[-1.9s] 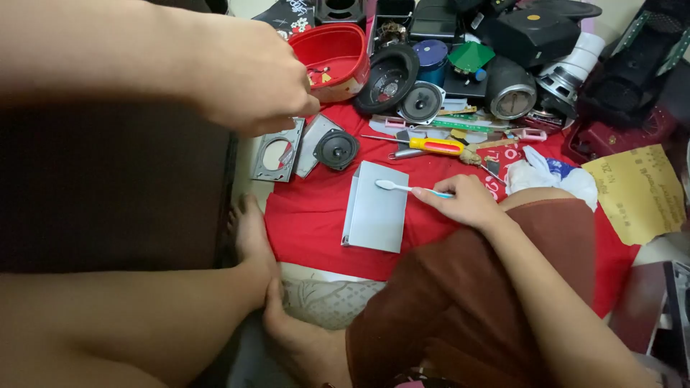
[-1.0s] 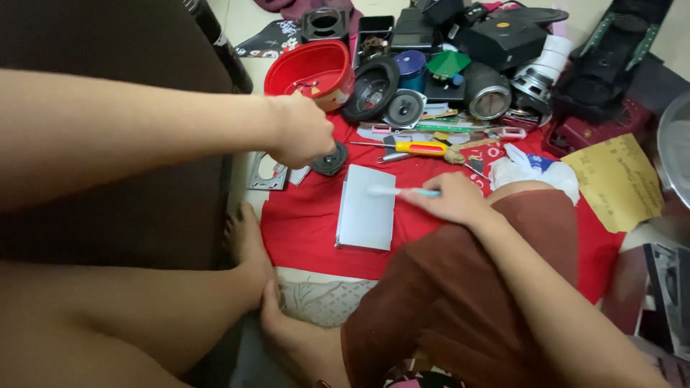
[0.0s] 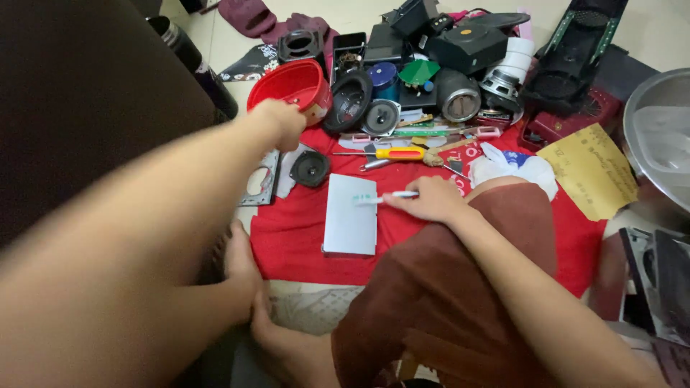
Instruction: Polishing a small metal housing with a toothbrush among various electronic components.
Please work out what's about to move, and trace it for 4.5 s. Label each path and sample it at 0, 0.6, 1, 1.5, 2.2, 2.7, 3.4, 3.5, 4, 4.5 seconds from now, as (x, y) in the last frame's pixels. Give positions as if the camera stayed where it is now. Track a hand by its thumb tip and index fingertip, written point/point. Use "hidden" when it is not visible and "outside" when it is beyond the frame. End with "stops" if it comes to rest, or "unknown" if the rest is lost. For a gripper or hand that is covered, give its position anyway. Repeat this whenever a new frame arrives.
white and teal toothbrush: (386, 198) (387, 211) (376, 206) (384, 193) (381, 208) (378, 202) (375, 199) (373, 213) (378, 209) (372, 209)
left hand: (289, 142)/(288, 135) (327, 203)/(332, 210) (326, 207)/(335, 213) (331, 214)/(333, 217) (329, 214)/(331, 216) (329, 215)/(330, 218) (337, 215)/(337, 218) (338, 213)/(339, 215) (340, 210)/(342, 216) (332, 201)/(339, 209)
right hand: (389, 202)/(408, 208) (392, 206)/(403, 216) (381, 206)/(399, 216) (388, 194)/(410, 208) (385, 209)/(404, 215) (380, 200)/(401, 211) (374, 201)/(394, 207) (373, 212)/(394, 217) (377, 210)/(399, 214) (367, 210)/(394, 215)

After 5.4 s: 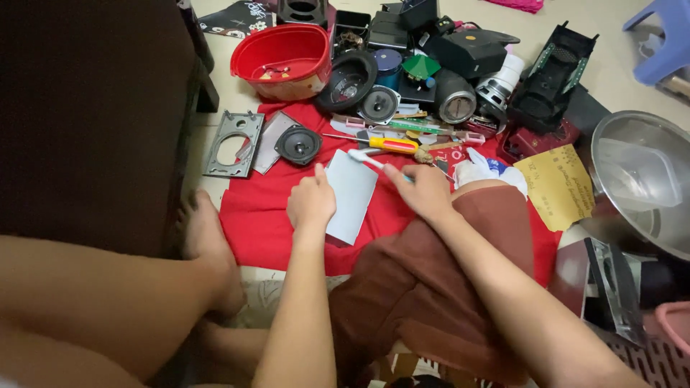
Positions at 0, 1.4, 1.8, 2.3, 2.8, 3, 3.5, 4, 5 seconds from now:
white and teal toothbrush: (381, 166) (369, 176) (374, 165) (365, 169) (367, 170) (373, 171) (370, 172) (365, 179) (374, 165)
left hand: (319, 166)/(319, 185) (312, 187)/(316, 191) stops
right hand: (388, 168)/(401, 187) (379, 182)/(395, 195) (386, 175)/(400, 183) (385, 178)/(389, 181) (381, 179)/(392, 186) (380, 176)/(405, 191) (379, 172)/(396, 189) (375, 181)/(390, 192) (386, 168)/(400, 186)

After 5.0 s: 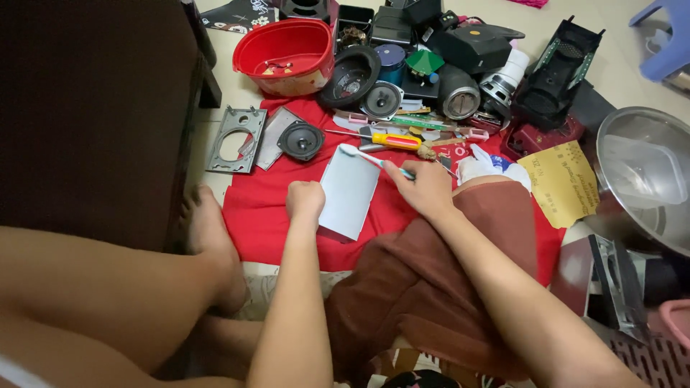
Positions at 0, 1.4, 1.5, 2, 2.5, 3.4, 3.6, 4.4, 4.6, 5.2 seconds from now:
white and teal toothbrush: (376, 162) (369, 175) (378, 161) (370, 163) (373, 167) (380, 166) (371, 183) (368, 189) (379, 168) (373, 192)
right hand: (388, 165)/(402, 183) (380, 178)/(396, 191) (390, 165)/(404, 182) (381, 169)/(389, 182) (383, 168)/(389, 177) (381, 169)/(397, 181) (370, 183)/(389, 187) (368, 192)/(387, 193) (380, 169)/(398, 179) (374, 195)/(389, 195)

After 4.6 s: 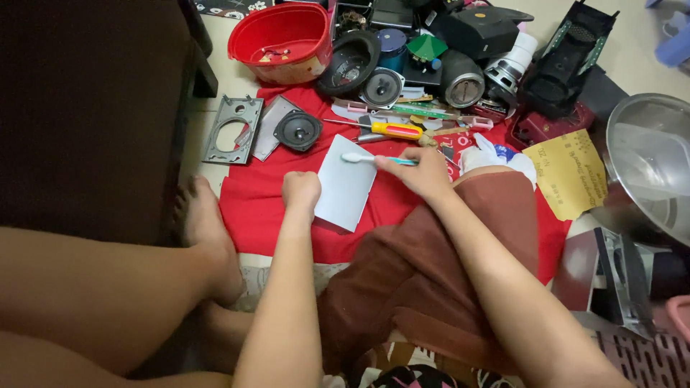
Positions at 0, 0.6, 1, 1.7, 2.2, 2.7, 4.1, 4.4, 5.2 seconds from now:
white and teal toothbrush: (378, 160) (372, 184) (378, 172) (376, 183) (386, 159) (372, 190) (380, 166) (376, 179) (374, 183)
left hand: (307, 181)/(312, 180) (308, 181)/(315, 180) (310, 179)/(314, 179) (323, 156)/(328, 163) (318, 157)/(327, 170) stops
right hand: (380, 160)/(398, 171) (373, 186)/(388, 187) (380, 179)/(395, 182) (380, 190)/(396, 190) (385, 168)/(401, 174) (372, 195)/(390, 194) (384, 170)/(401, 178) (379, 183)/(395, 185) (378, 190)/(394, 191)

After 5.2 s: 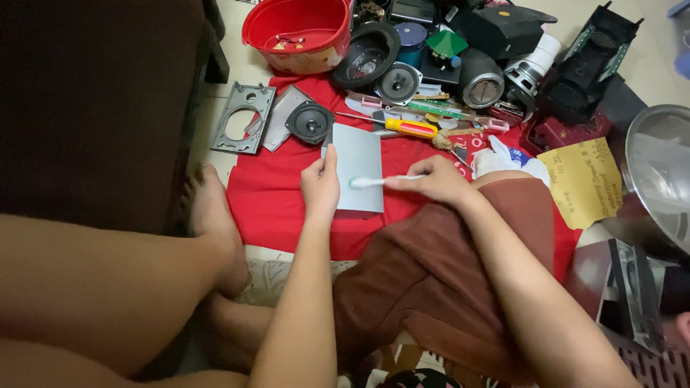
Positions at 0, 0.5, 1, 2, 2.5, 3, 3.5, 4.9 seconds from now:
white and teal toothbrush: (388, 180) (379, 202) (380, 195) (386, 186) (413, 166) (422, 156) (405, 188) (403, 200)
right hand: (392, 187)/(407, 189) (380, 207)/(393, 200) (381, 200)/(396, 194) (386, 191)/(401, 188) (416, 168)/(429, 171) (426, 153)/(437, 158) (410, 190)/(418, 186) (410, 200)/(416, 197)

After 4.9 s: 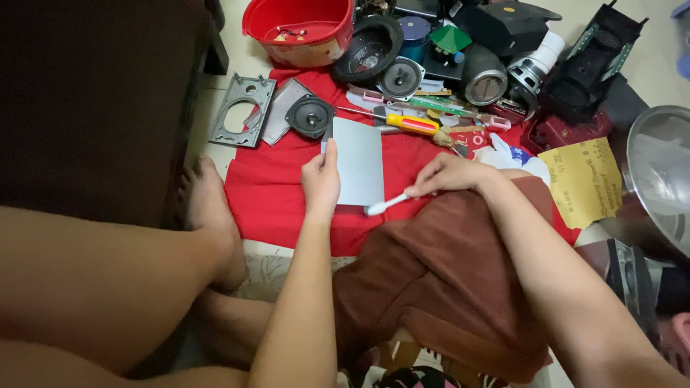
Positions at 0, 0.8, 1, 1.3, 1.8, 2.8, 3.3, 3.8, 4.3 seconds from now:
white and teal toothbrush: (402, 197) (398, 177) (406, 157) (402, 164) (396, 186) (394, 180) (389, 183) (392, 174) (389, 174)
right hand: (410, 197)/(416, 194) (406, 178)/(412, 178) (417, 157)/(425, 162) (413, 164)/(420, 167) (405, 186)/(413, 186) (400, 181)/(408, 184) (397, 182)/(407, 185) (401, 175)/(412, 177) (397, 176)/(409, 182)

